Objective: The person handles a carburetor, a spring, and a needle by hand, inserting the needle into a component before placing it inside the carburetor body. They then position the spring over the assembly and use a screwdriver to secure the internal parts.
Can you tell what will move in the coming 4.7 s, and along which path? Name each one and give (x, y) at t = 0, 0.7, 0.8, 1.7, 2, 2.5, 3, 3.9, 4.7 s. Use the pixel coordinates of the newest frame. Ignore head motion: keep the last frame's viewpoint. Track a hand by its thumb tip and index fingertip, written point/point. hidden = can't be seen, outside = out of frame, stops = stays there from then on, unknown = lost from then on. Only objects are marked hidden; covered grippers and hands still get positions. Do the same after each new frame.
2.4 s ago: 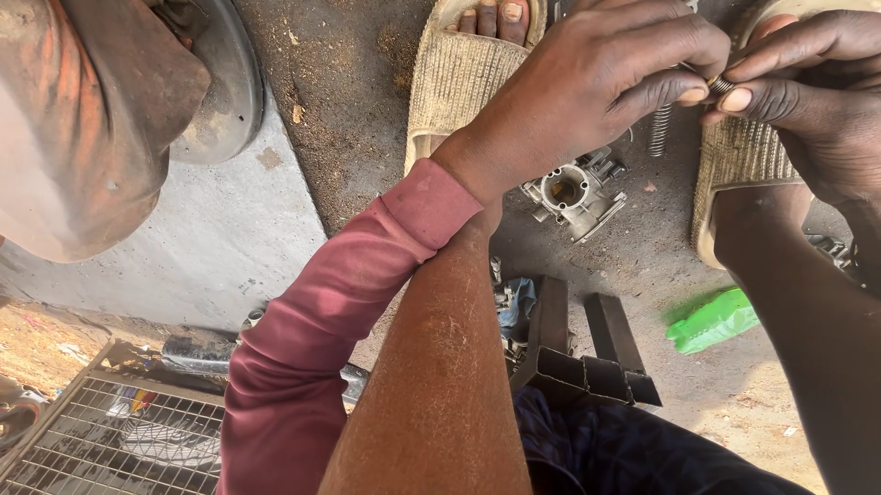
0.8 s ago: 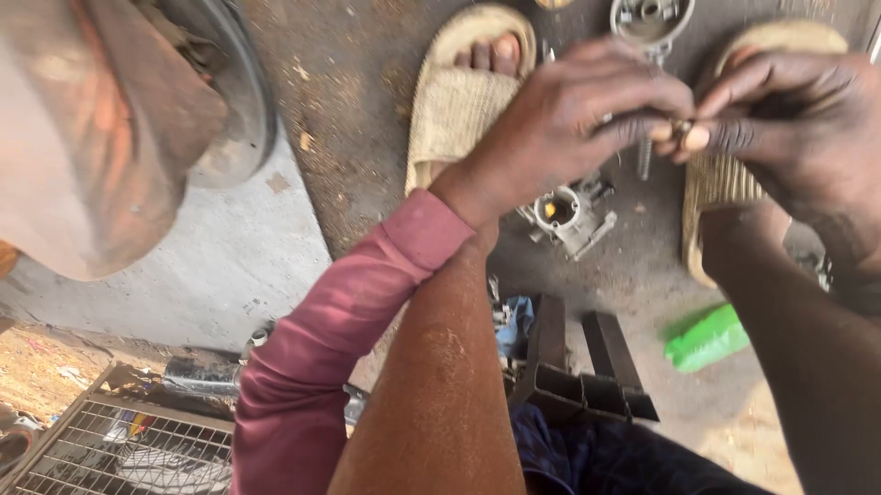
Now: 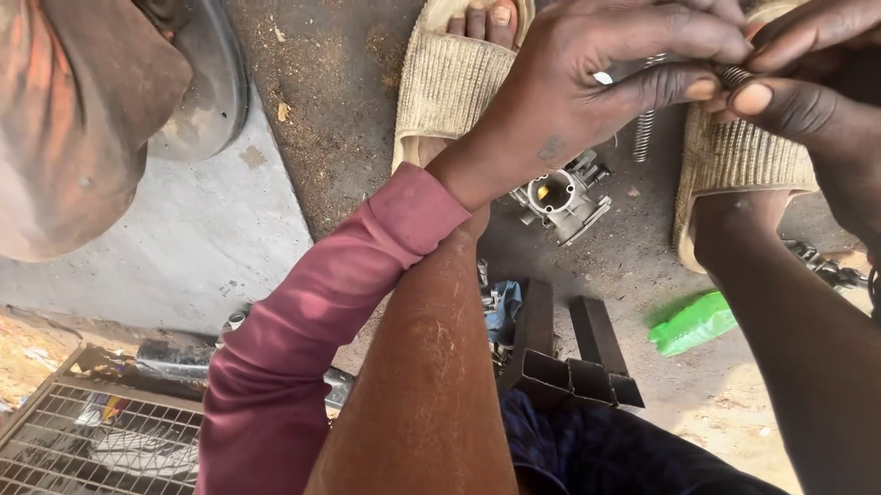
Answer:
needle with small coil spring: (732, 76) (684, 55) (660, 49) (592, 19) (618, 22) (662, 44) stops
small metal retainer plate: hidden hidden hidden hidden hidden (750, 36) (716, 51) (745, 60) (760, 23)
left hand: (707, 91)/(743, 49) (662, 75)/(686, 41) (639, 72)/(655, 37) (557, 58)/(558, 50) (592, 49)/(596, 28) (644, 69)/(660, 33) stops
right hand: (744, 84)/(751, 77) (774, 63)/(769, 72) (746, 38)/(733, 64) unknown

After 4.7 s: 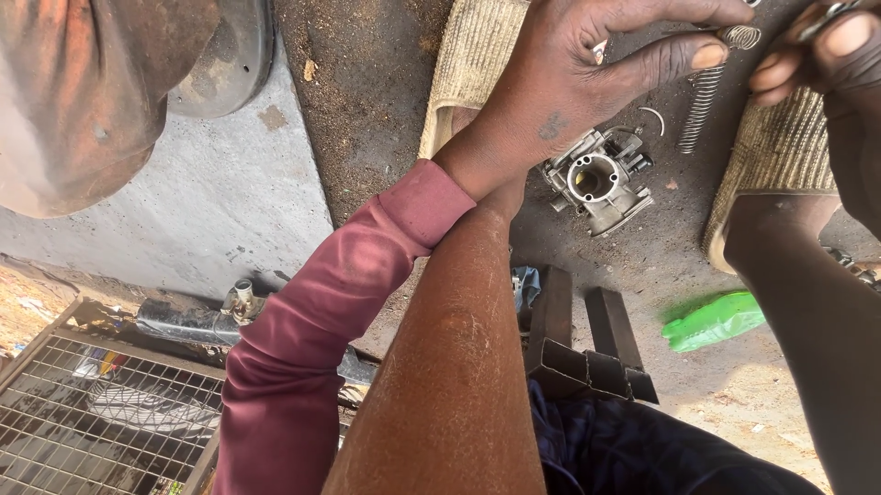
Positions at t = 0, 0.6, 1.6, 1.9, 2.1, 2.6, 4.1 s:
needle with small coil spring: (739, 37) (737, 47) (731, 61) (720, 55) (718, 62) (730, 66) (729, 51)
small metal retainer plate: (830, 16) (762, 54) (744, 51) (730, 52) (730, 60) (744, 65) (742, 52)
left hand: (711, 66)/(739, 21) (710, 73)/(738, 31) (715, 78)/(740, 41) (702, 80)/(712, 49) (699, 68)/(685, 48) (702, 78)/(711, 13) (707, 81)/(716, 33)
right hand: (834, 36)/(796, 65) (801, 57)/(800, 59) (769, 50)/(768, 63) (759, 51)/(752, 56) (752, 55)/(724, 41) (769, 53)/(736, 54) (763, 55)/(747, 57)

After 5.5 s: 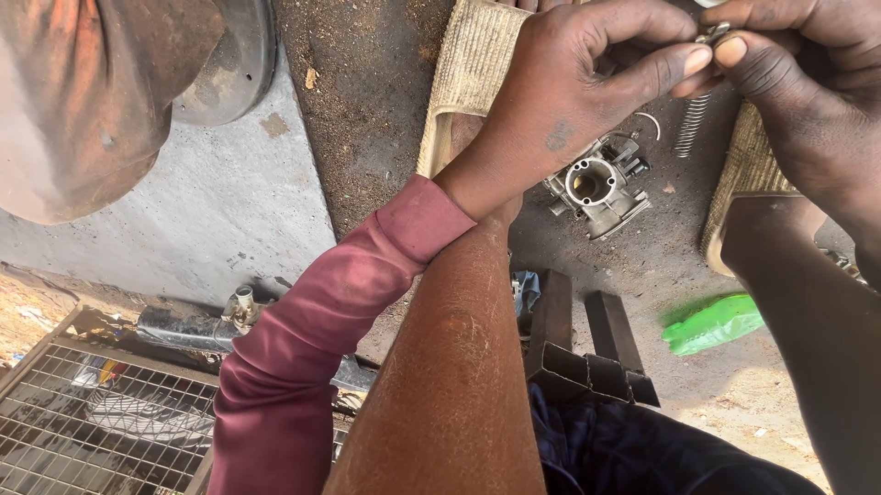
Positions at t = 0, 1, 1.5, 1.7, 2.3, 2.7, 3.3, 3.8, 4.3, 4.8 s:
small metal retainer plate: (714, 34) hidden hidden (767, 24) (788, 16) (774, 12) (743, 12) (725, 25) (724, 18) hidden
black carburetor slide with brass-colored rim: hidden hidden hidden (680, 15) (708, 7) (714, 6) (699, 5) stops
right hand: (730, 44)/(713, 33) (773, 22)/(750, 54) (785, 16)/(754, 60) (807, 44)/(762, 82) (817, 40)/(772, 65) (804, 33)/(754, 74) (770, 29)/(747, 73) (757, 38)/(743, 67) (749, 29)/(741, 76) (802, 11)/(752, 44)

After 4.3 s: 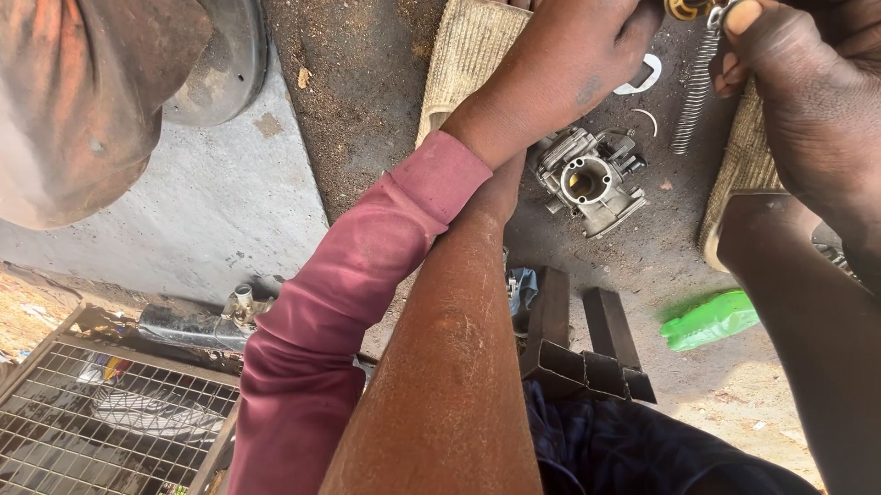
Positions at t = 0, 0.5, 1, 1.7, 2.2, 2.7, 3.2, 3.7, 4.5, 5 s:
black carburetor slide with brass-colored rim: (691, 7) (694, 8) (678, 9) (681, 13) (676, 20) (674, 21) (675, 18) (674, 20) (620, 16) (621, 17)
left hand: (654, 10)/(656, 12) (670, 21)/(675, 2) (674, 34)/(678, 6) (666, 35)/(670, 5) (658, 38)/(662, 14) (661, 41)/(664, 13) (661, 43)/outside (668, 49)/outside (615, 43)/outside (615, 45)/outside
right hand: (745, 28)/(738, 75) (801, 8)/(750, 41) (716, 47)/(743, 46) (725, 43)/(714, 18) (709, 42)/(696, 11) (703, 29)/(693, 14) (703, 25)/(692, 8) (692, 38)/(700, 9) (733, 60)/(726, 41) (728, 71)/(737, 65)

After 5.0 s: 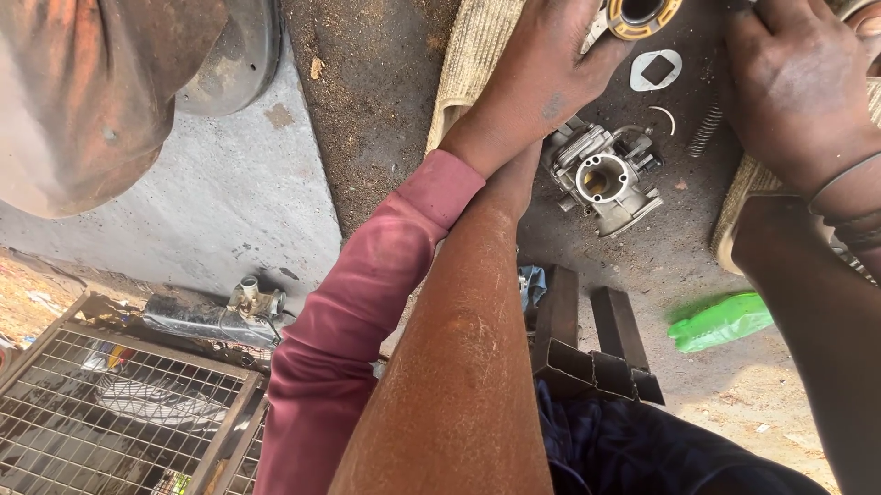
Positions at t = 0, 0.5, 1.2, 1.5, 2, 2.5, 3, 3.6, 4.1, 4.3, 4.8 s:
black carburetor slide with brass-colored rim: (641, 11) (642, 13) (649, 17) (653, 19) (657, 19) (587, 13) (645, 8) (650, 1) (649, 47) (664, 46) (639, 17)
left hand: (633, 40)/outside (634, 42)/outside (637, 45)/outside (637, 46)/outside (635, 50)/outside (637, 38)/(624, 6) (648, 8)/outside (684, 27)/outside (673, 86)/(685, 4) (675, 92)/(696, 6) (656, 66)/outside
right hand: (746, 70)/(755, 63) (744, 64)/(754, 56) (748, 51)/(755, 55) (767, 43)/(770, 43) (806, 2)/(789, 46) (793, 29)/(783, 70) (797, 19)/(788, 56) (790, 17)/(783, 62) (803, 16)/(799, 62) (812, 26)/(803, 63) (797, 26)/(788, 45)

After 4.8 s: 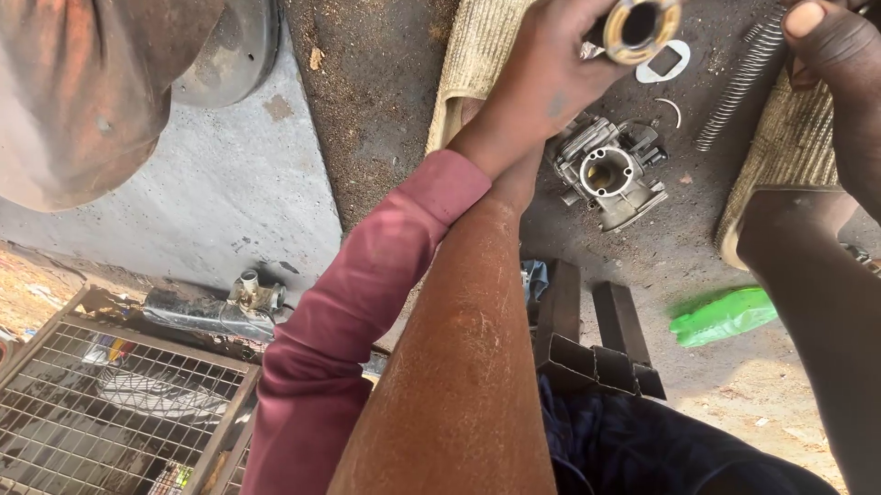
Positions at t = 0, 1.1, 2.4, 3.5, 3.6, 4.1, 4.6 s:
black carburetor slide with brass-colored rim: (640, 26) (631, 67) (635, 69) (632, 50) (655, 68) (682, 52) outside
left hand: (657, 75)/(669, 9) (661, 109)/(678, 45) (665, 114)/(685, 45) (664, 90)/(686, 24) (679, 103)/(706, 31) (696, 95)/(728, 11) (783, 52)/outside
right hand: (800, 38)/(792, 55) (794, 34)/(799, 57) (795, 31)/(799, 23) (807, 35)/(811, 38) (808, 46)/(811, 47) (738, 60)/(749, 39) (754, 63)/outside

